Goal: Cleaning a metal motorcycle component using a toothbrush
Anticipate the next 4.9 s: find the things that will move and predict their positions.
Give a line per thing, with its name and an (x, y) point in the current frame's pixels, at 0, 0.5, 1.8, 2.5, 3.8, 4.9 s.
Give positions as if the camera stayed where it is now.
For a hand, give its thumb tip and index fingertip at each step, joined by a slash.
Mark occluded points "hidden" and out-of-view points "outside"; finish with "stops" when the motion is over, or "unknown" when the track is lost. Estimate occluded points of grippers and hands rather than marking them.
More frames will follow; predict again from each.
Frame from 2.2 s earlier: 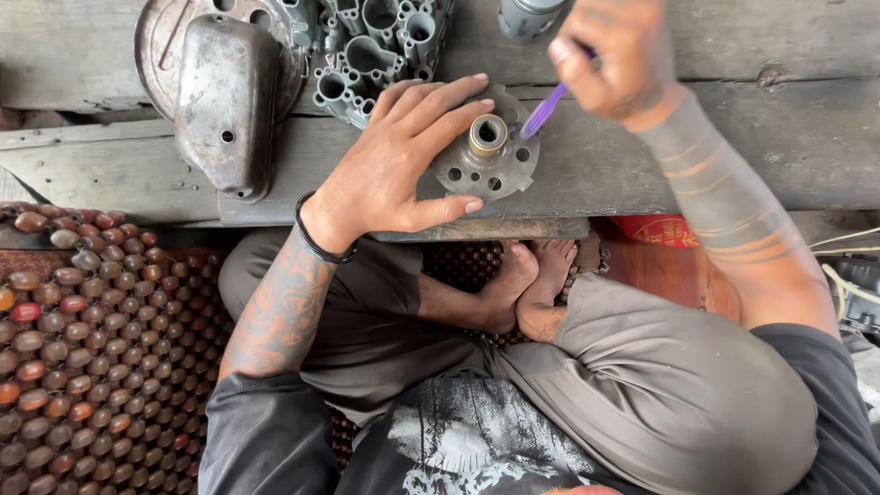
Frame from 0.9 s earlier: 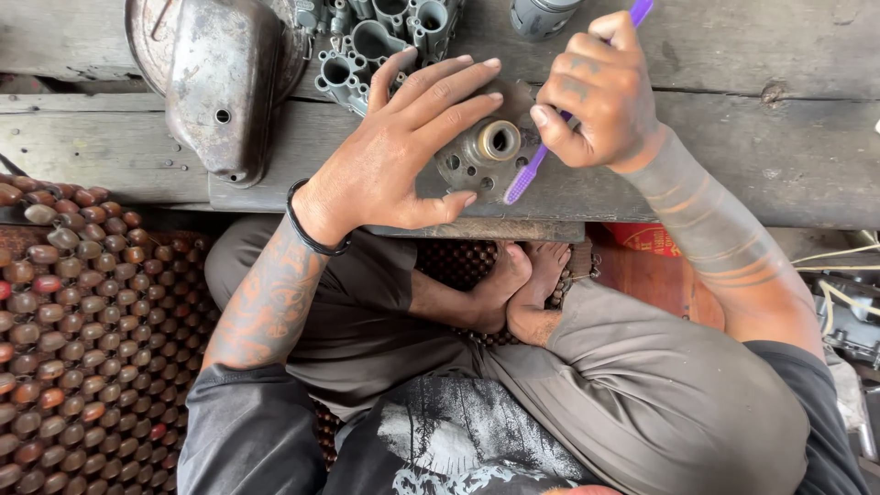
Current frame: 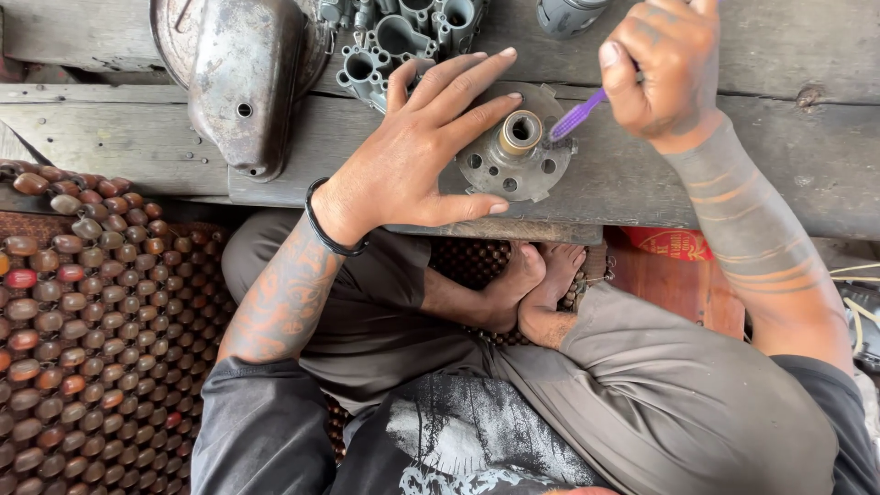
purple toothbrush: (613, 88) (621, 108) (616, 83) (615, 82) (612, 118) (610, 112)
left hand: (504, 213)/(517, 99) (497, 206)/(514, 105) (509, 222)/(515, 79) (507, 217)/(511, 76) (459, 184)/(507, 83) (504, 229)/(516, 84)
right hand: (609, 44)/(619, 69) (589, 86)/(598, 101) (618, 40)/(632, 63) (614, 43)/(627, 61) (585, 86)/(596, 102) (580, 81)/(592, 99)

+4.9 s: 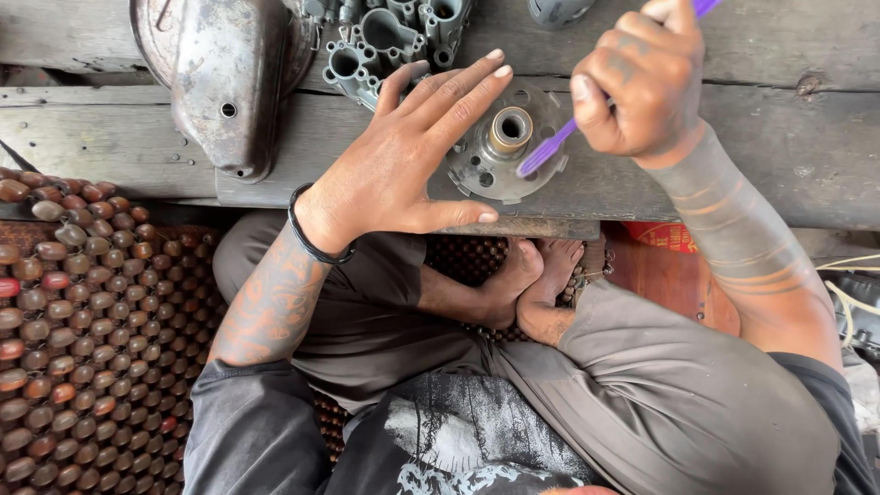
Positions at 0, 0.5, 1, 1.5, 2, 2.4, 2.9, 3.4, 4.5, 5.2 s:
purple toothbrush: (605, 102) (604, 84) (613, 81) (599, 111) (602, 89) (612, 81) (609, 106) (604, 118) (600, 131) (596, 140)
left hand: (498, 224)/(505, 76) (496, 222)/(504, 77) (496, 218)/(503, 75) (487, 221)/(501, 78) (485, 221)/(503, 82) (466, 213)/(498, 77) (458, 203)/(497, 77) (461, 191)/(498, 85) (495, 220)/(502, 82) (492, 217)/(504, 85)
right hand: (573, 71)/(586, 88) (594, 48)/(613, 68) (609, 40)/(624, 62) (575, 73)/(593, 93) (593, 48)/(607, 65) (608, 42)/(620, 54) (598, 72)/(619, 88) (581, 87)/(593, 96) (576, 97)/(589, 111) (572, 111)/(582, 117)

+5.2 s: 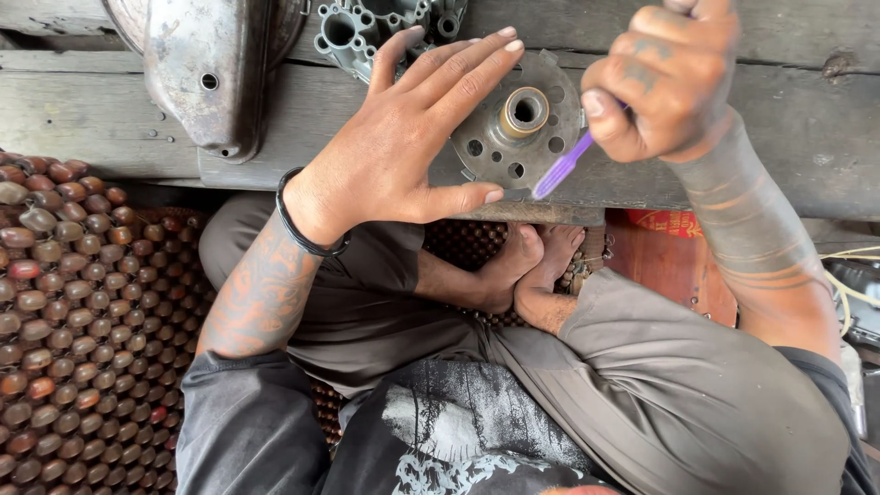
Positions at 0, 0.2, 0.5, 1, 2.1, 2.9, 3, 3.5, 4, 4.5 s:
purple toothbrush: (610, 118) (642, 85) (615, 106) (643, 77) (633, 95) (629, 99) (612, 117) (616, 110) (637, 100) (634, 109)
right hand: (587, 86)/(595, 92) (629, 45)/(636, 65) (593, 69)/(603, 85) (640, 34)/(659, 53) (620, 50)/(635, 69) (617, 51)/(642, 80) (589, 80)/(620, 100) (591, 72)/(620, 90) (617, 61)/(638, 81) (619, 65)/(641, 85)

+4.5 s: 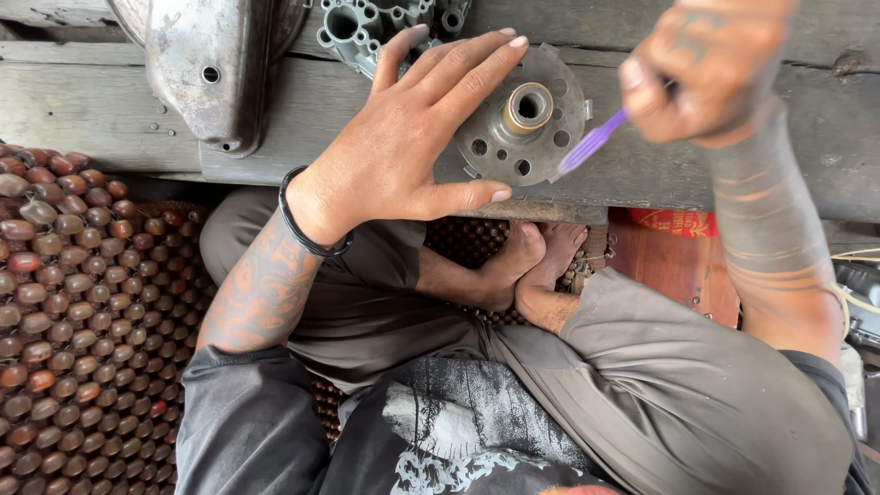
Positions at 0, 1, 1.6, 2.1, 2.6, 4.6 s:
purple toothbrush: (639, 103) (626, 93) (639, 62) (626, 91) (652, 64) (650, 52)
left hand: (502, 201)/(518, 48) (491, 196)/(518, 50) (494, 189)/(519, 48) (487, 190)/(518, 46) (490, 188)/(516, 47) (443, 147)/(511, 52)
right hand: (626, 58)/(647, 79) (614, 59)/(622, 67) (646, 16)/(645, 29) (610, 53)/(626, 70) (647, 19)/(655, 33) (663, 3)/(671, 33)

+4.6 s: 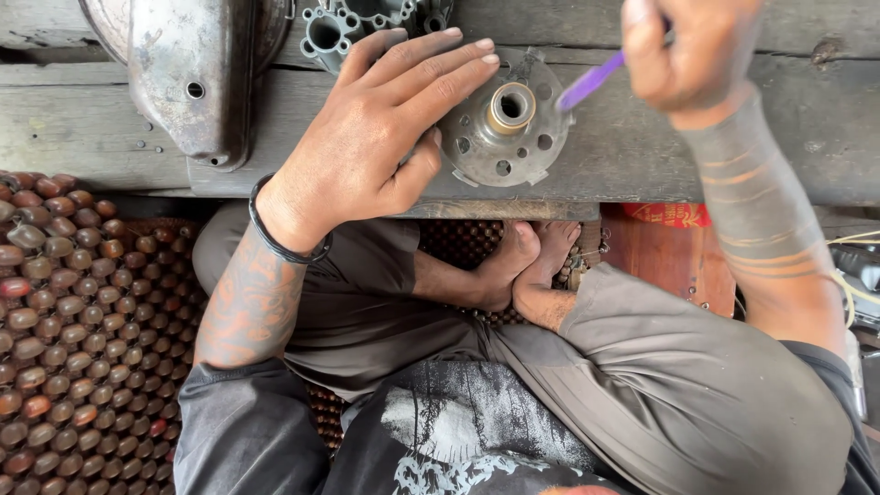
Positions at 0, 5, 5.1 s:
purple toothbrush: (630, 54) outside (739, 193)
perforated metal disc with central hub: (503, 121) (509, 110) (530, 97)
left hand: (427, 154)/(489, 59) (500, 190)/(509, 35) (513, 182)/(532, 26)
right hand: (640, 5)/(649, 34) outside (726, 179)/(682, 182)

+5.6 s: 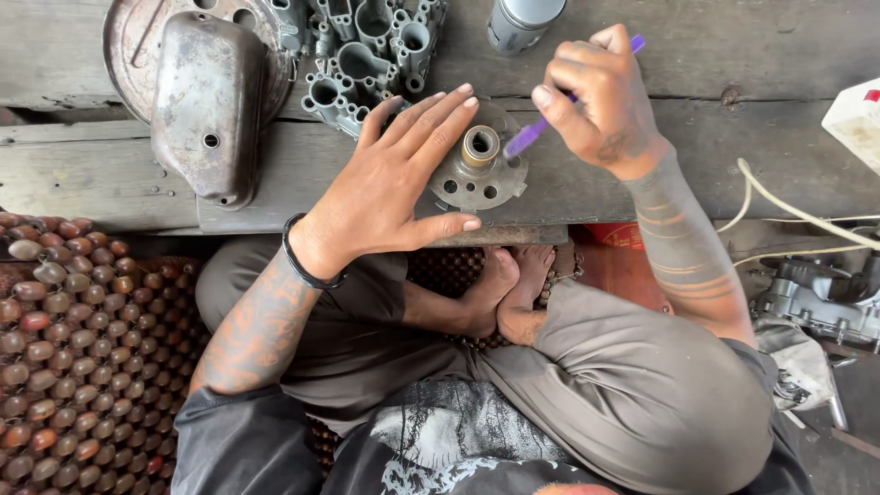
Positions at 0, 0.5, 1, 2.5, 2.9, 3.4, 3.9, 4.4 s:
purple toothbrush: (568, 102) (579, 128) (586, 121) (576, 132) (578, 136) (596, 115) (615, 93) (573, 115)
right hand: (543, 91)/(561, 108) (557, 106)/(572, 124) (570, 99)/(586, 126) (557, 110)/(574, 136) (557, 113)/(573, 136) unknown

